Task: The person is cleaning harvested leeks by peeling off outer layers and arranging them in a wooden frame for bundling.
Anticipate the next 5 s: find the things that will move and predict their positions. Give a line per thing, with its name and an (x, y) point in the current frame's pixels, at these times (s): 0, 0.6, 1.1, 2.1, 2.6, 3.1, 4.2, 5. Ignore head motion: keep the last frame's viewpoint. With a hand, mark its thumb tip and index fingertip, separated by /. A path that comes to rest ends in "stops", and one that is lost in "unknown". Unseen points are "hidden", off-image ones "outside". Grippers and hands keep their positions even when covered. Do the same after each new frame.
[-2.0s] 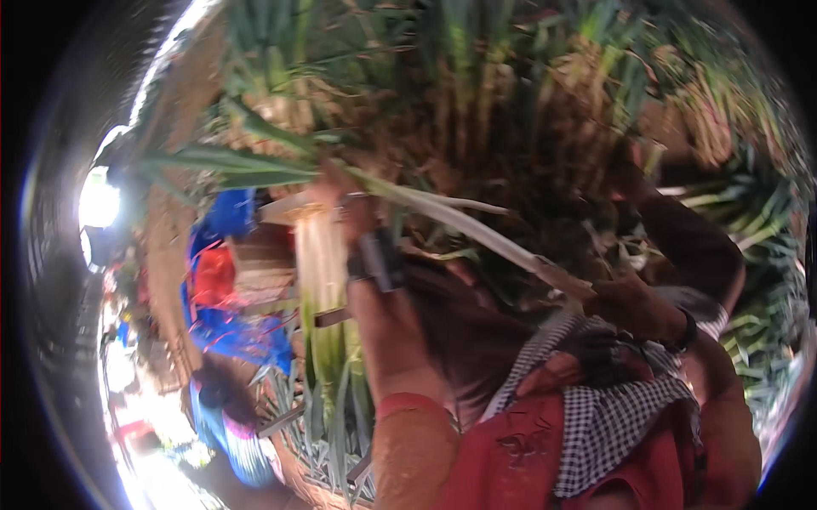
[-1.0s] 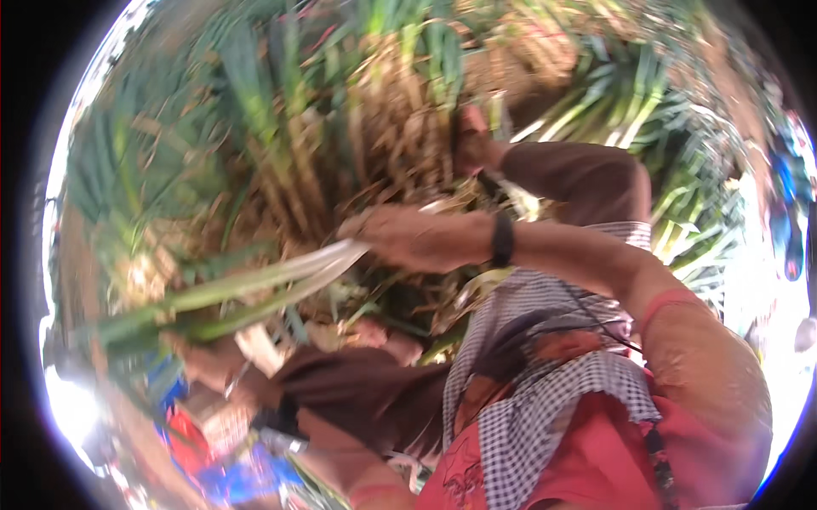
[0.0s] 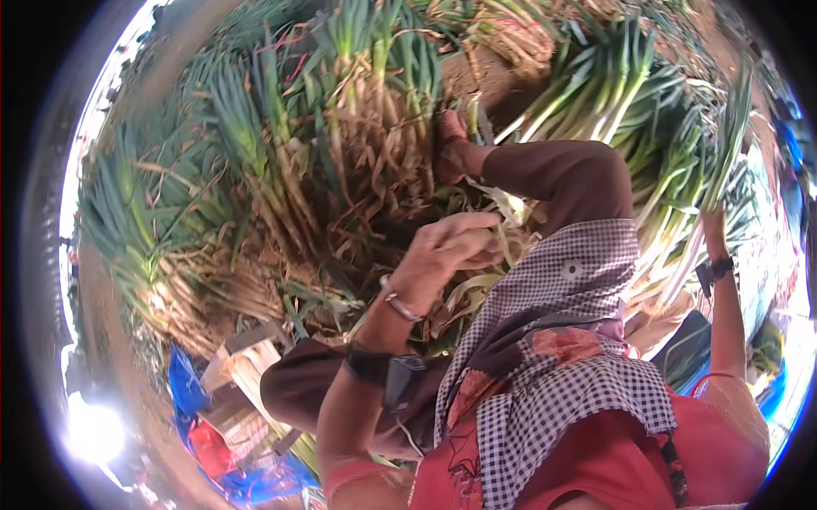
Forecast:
thick leek with long green leaves: hidden hidden hidden (316, 181) (232, 277) (253, 266) (239, 223) (195, 236)
left hand: (480, 230)/(493, 219) (232, 276)/(240, 264) (250, 288)/(262, 278) (254, 256)/(269, 243) (205, 284)/(214, 266) (237, 264)/(248, 255) (256, 265)/(243, 259) (223, 261)/(214, 277)
right hand: (701, 203)/(708, 192) (418, 120)/(416, 115) (420, 165)/(431, 161) (315, 196)/(322, 207) (306, 317)/(310, 311) (275, 262)/(277, 265) (324, 285)/(332, 274) (298, 297)/(305, 292)

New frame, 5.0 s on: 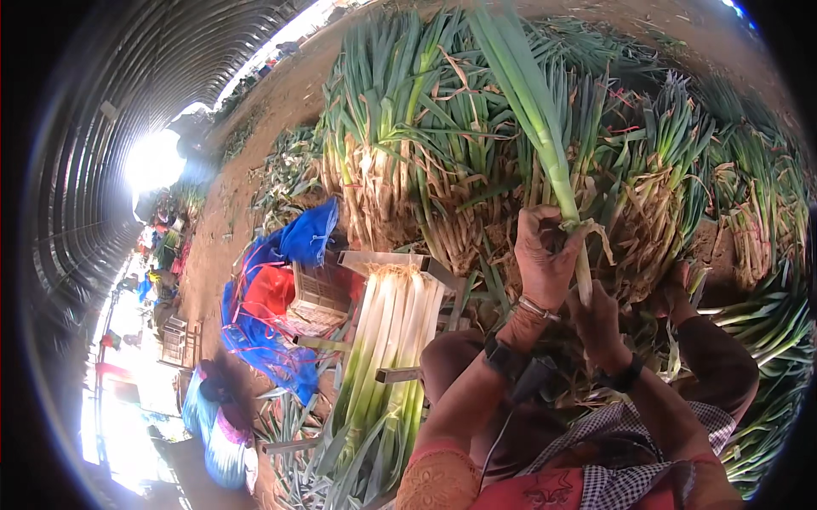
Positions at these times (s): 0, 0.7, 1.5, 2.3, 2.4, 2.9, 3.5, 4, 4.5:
thick leek with long green leaves: (559, 181) (556, 171) (536, 215) (554, 181) (572, 182) (561, 186) (501, 220) (515, 237) (525, 238)
left hand: (579, 226)/(563, 226) (613, 331)/(606, 324) (560, 213)/(562, 231) (558, 315)/(566, 299) (549, 257)/(545, 230) (572, 299)/(573, 296) (476, 204)/(504, 182) (482, 203)/(531, 207) (518, 202)/(572, 228)
right hand: (570, 296)/(577, 298) (589, 277)/(591, 267) (553, 318)/(552, 315) (583, 299)/(579, 291) (589, 300)/(584, 293) (587, 299)/(581, 292) (563, 316)/(561, 294) (569, 340)/(553, 341) (573, 299)/(565, 305)

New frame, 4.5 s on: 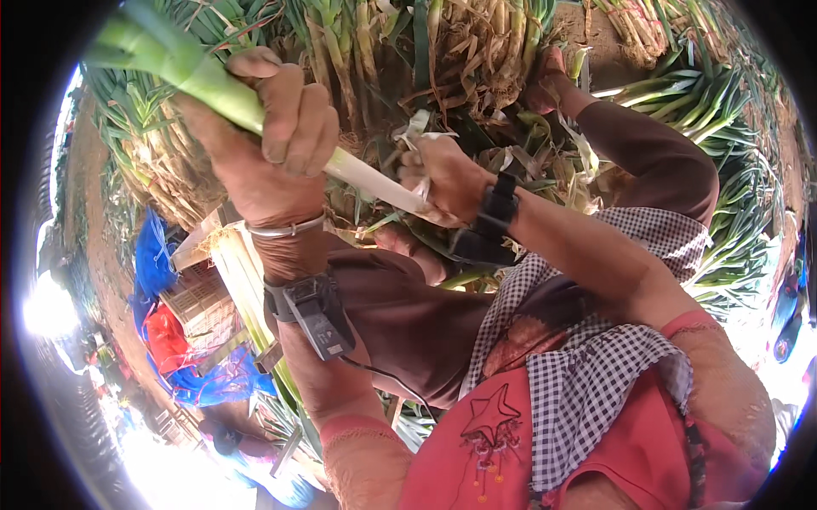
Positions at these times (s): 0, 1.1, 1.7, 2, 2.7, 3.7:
thick leek with long green leaves: (262, 117) (217, 167) (240, 153) (247, 161) (241, 175) (246, 181)
left hand: (169, 103)/(255, 62) (134, 193)/(159, 131) (147, 163)/(183, 122) (150, 165)/(181, 140) (145, 180)/(154, 153) (159, 178)/(173, 165)
right hand: (408, 140)/(401, 152) (383, 185)/(387, 170) (401, 198)/(397, 183) (414, 157)/(415, 153) (415, 197)/(411, 189) (436, 189)/(437, 164)

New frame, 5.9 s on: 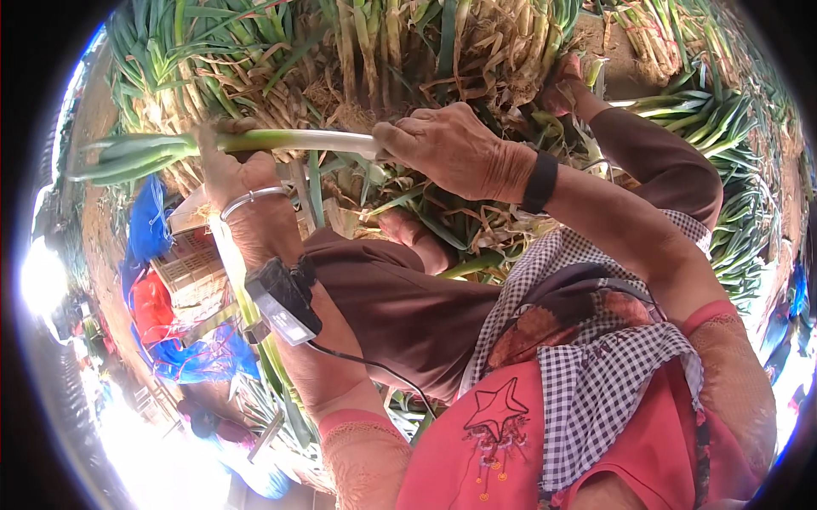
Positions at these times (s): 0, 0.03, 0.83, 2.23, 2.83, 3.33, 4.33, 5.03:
thick leek with long green leaves: (262, 139) (262, 138) (278, 127) (271, 136) (251, 165) (224, 116) (226, 132) (331, 96)
left hand: (197, 125)/(213, 125) (195, 127)/(211, 125) (223, 111)/(231, 110) (176, 115)/(206, 89) (124, 184)/(155, 129) (167, 119)/(186, 101) (153, 142)/(174, 102) (265, 81)/(287, 57)
right hand: (400, 158)/(385, 132) (400, 161)/(387, 135) (409, 162)/(409, 145) (445, 186)/(440, 167) (488, 130)/(482, 133) (521, 145)/(512, 140) (492, 97)/(488, 96) (434, 179)/(439, 180)

